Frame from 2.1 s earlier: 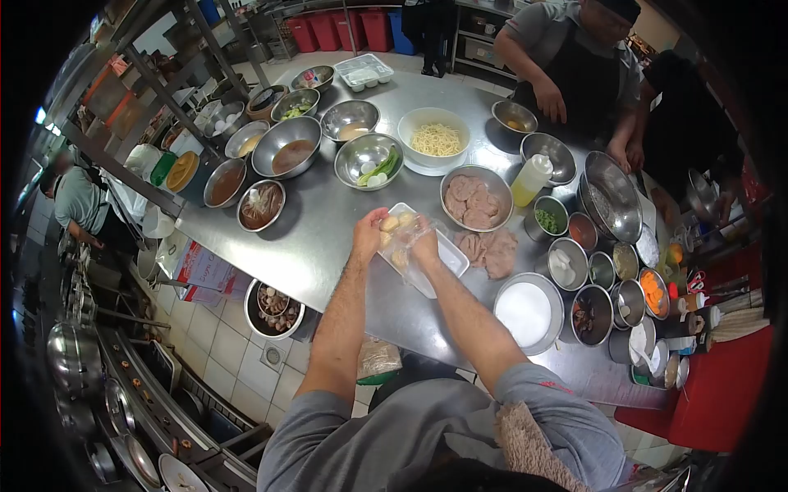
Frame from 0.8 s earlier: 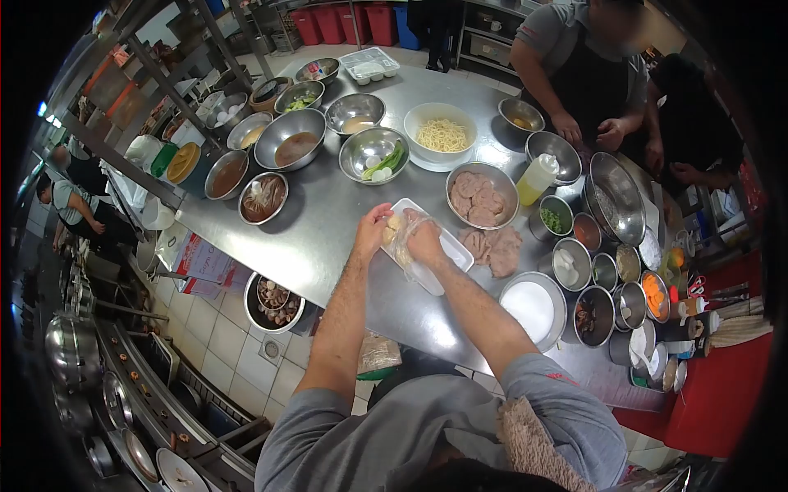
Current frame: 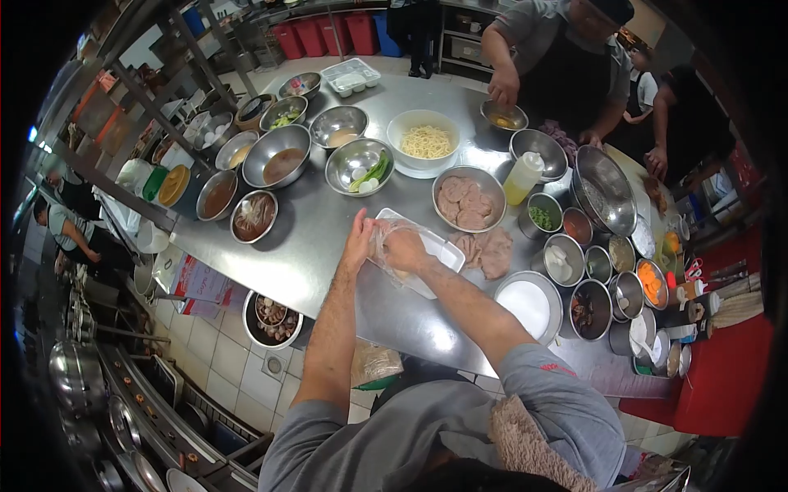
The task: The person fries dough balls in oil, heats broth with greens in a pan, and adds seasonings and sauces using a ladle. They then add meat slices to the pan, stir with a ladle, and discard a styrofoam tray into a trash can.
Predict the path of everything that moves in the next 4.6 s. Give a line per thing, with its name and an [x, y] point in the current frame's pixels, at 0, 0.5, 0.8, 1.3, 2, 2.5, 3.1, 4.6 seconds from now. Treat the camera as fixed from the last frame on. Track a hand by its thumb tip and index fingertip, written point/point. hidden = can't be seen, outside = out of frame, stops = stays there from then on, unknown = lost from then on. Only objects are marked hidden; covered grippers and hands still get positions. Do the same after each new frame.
three yellow dough balls: [397, 260] [408, 276] [410, 262] [408, 274] [404, 291] [403, 302] hidden outside
clear plastic wrap: [390, 251] [388, 253] [398, 257] [403, 251] [411, 251] [408, 252] [398, 268] hidden
left hand: [370, 220]/[365, 210] [362, 217]/[366, 210] [367, 218]/[368, 210] [427, 293]/[415, 280] [413, 294]/[399, 274] [396, 286]/[400, 281] [412, 293]/[433, 279] outside
right hand: [386, 254]/[383, 228] [386, 250]/[378, 224] [405, 254]/[405, 230] [404, 263]/[404, 238] [421, 276]/[420, 256] [416, 287]/[415, 262] [424, 311]/[424, 287] outside

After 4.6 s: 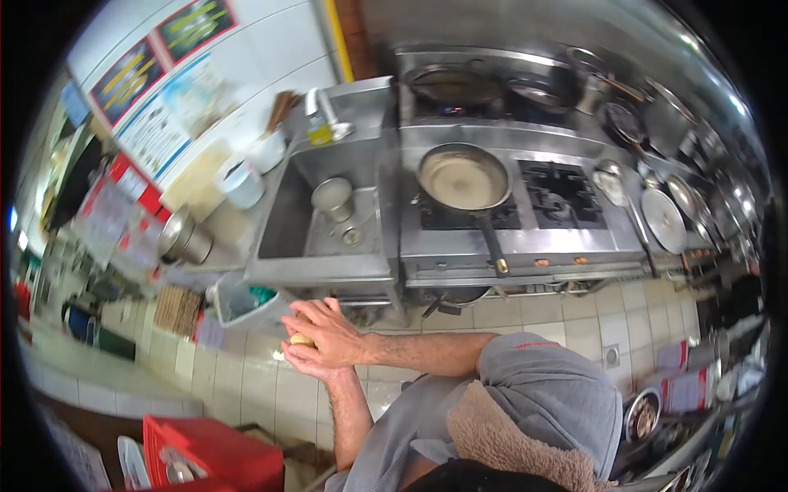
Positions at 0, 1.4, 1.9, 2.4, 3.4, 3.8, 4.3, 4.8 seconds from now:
three yellow dough balls: [300, 339] [543, 187] [542, 256] [461, 359] [272, 452] [228, 414] [222, 428] [224, 431]
mesh strainer with metal handle: [623, 119] [642, 120] [639, 118] [650, 137] [215, 296] [202, 296] [206, 335] [218, 307]
left hand: [283, 336]/[295, 311] [528, 177]/[534, 166] [533, 263]/[530, 243] [439, 380]/[441, 357] [262, 470]/[253, 454] [217, 429]/[213, 416] [212, 440]/[208, 428] [214, 444]/[209, 430]
right hand: [297, 349]/[291, 324] [656, 170]/[664, 172] [650, 147]/[651, 150] [650, 177]/[648, 182] [290, 320]/[286, 317] [286, 317]/[283, 312] [295, 340]/[291, 340] [304, 323]/[301, 321]

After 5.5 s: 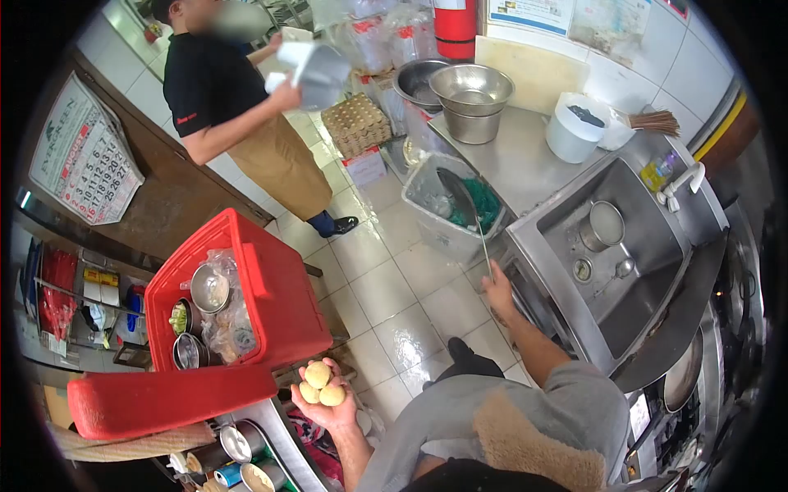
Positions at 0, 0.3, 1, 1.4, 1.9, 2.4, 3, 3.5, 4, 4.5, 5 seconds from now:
three yellow dough balls: [320, 386] [323, 384] [342, 371] [399, 371] [568, 452] [642, 481] [665, 471] [656, 490] outside [672, 481] hidden
mesh strainer with metal handle: [457, 197] [478, 194] [421, 203] [518, 314] hidden hidden hidden hidden hidden hidden hidden
left hand: [292, 387]/[300, 369] [295, 383]/[301, 365] [315, 375]/[327, 360] [387, 403]/[412, 400] outside outside unknown
right hand: [488, 277]/[492, 258] [490, 244]/[485, 221] [483, 302]/[487, 278] [538, 473]/[548, 439] outside unknown

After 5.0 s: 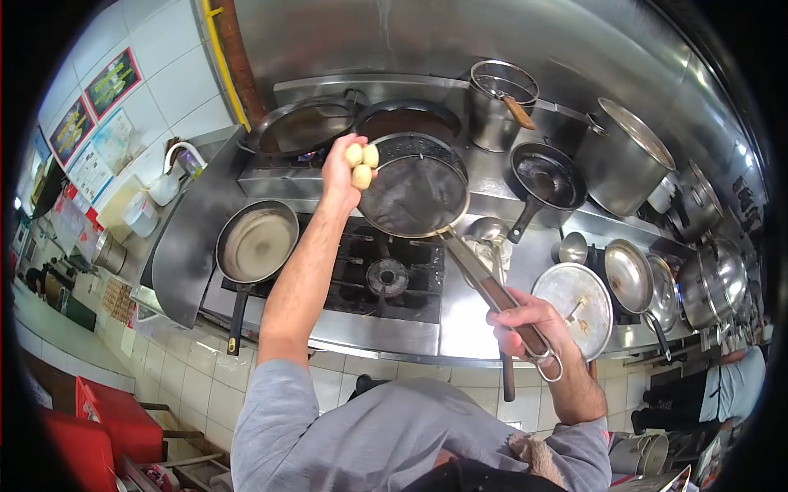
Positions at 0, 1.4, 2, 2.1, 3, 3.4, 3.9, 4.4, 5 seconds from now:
three yellow dough balls: [362, 162] [301, 127] stops
mesh strainer with metal handle: [414, 196] [311, 129] stops
dark perforated skimmer with wooden handle: [416, 175] [302, 120] [296, 123] [296, 124] stops
black gas valve lever: hidden hidden hidden hidden [252, 319] [271, 331] [288, 340] stops
left hand: [353, 136]/[366, 141] [217, 235]/[213, 224] [231, 285]/[224, 276] [235, 290]/[226, 280] [221, 316]/[215, 308] [295, 369]/[299, 368] [298, 338]/[293, 334] [294, 335]/[291, 328] [292, 335]/[293, 329]
right hand: [504, 315]/[493, 298] [323, 122]/[325, 126] [340, 117]/[341, 119] [345, 116]/[346, 120] [374, 116]/[376, 115] [381, 114]/[388, 103] [412, 247]/[414, 237] [427, 310]/[428, 302] [459, 329]/[461, 322]

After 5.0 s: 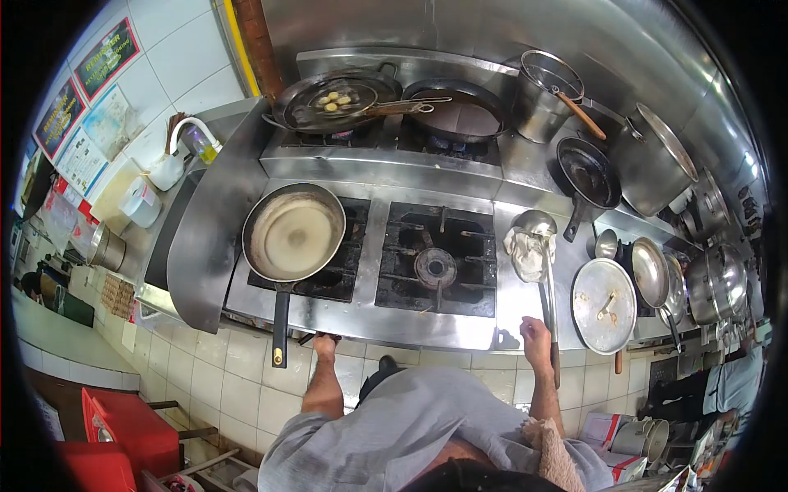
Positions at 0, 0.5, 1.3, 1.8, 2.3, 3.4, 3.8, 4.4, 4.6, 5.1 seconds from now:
black long-neck gas lighter: hidden hidden hidden hidden hidden hidden [287, 430] [252, 315] [256, 305] [256, 295]
black gas valve lever: [325, 337] [325, 338] hidden hidden hidden hidden [282, 337] [291, 327] stops
left hand: [330, 331]/[330, 324] [331, 332]/[322, 324] [406, 374]/[405, 372] [417, 451]/[418, 445] [431, 481]/[435, 471] [357, 432]/[358, 419] [283, 352]/[276, 344] [280, 316]/[281, 317] [279, 316]/[280, 317] [272, 315]/[280, 317]
right hand: [524, 325]/[524, 319] [529, 338]/[530, 331] outside unknown

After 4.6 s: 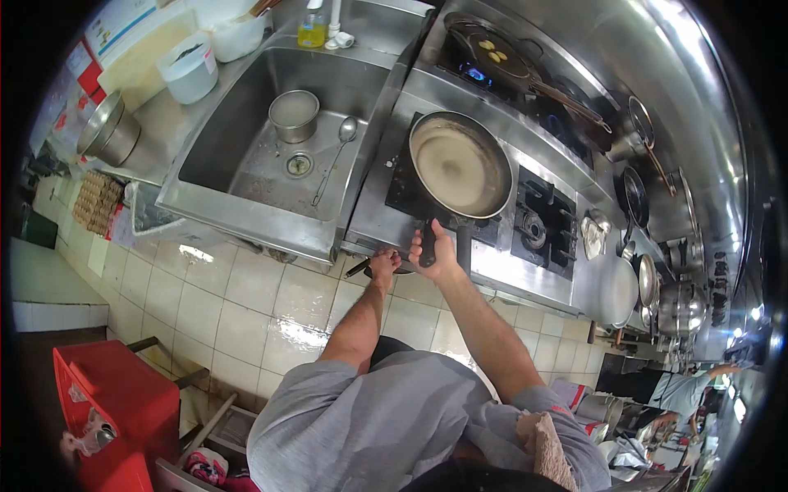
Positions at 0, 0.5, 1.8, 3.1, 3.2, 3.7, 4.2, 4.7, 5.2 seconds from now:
black long-neck gas lighter: [428, 236] [420, 224] [420, 215] [420, 257] [440, 271] [506, 297] [480, 248] [476, 238] [473, 226]
frying pan with black handle: [461, 165] [461, 165] [461, 165] [461, 165] [461, 164] [473, 164] [474, 164] stops
black gas valve lever: [385, 260] [388, 261] [377, 273] [377, 273] [377, 273] hidden hidden hidden hidden
left hand: [391, 247]/[393, 249] [384, 245]/[394, 248] [343, 281]/[345, 285] [460, 277]/[476, 282] [462, 276]/[476, 282] [455, 282]/[447, 275] [424, 258]/[430, 267] [346, 327]/[346, 330] [367, 336]/[356, 335]
right hand: [435, 219]/[420, 232] [427, 207]/[415, 219] [431, 203]/[417, 210] [430, 238]/[408, 253] [454, 258]/[427, 272] [516, 283]/[498, 294] [483, 230]/[478, 244] [478, 222]/[474, 233] [480, 214]/[472, 222]

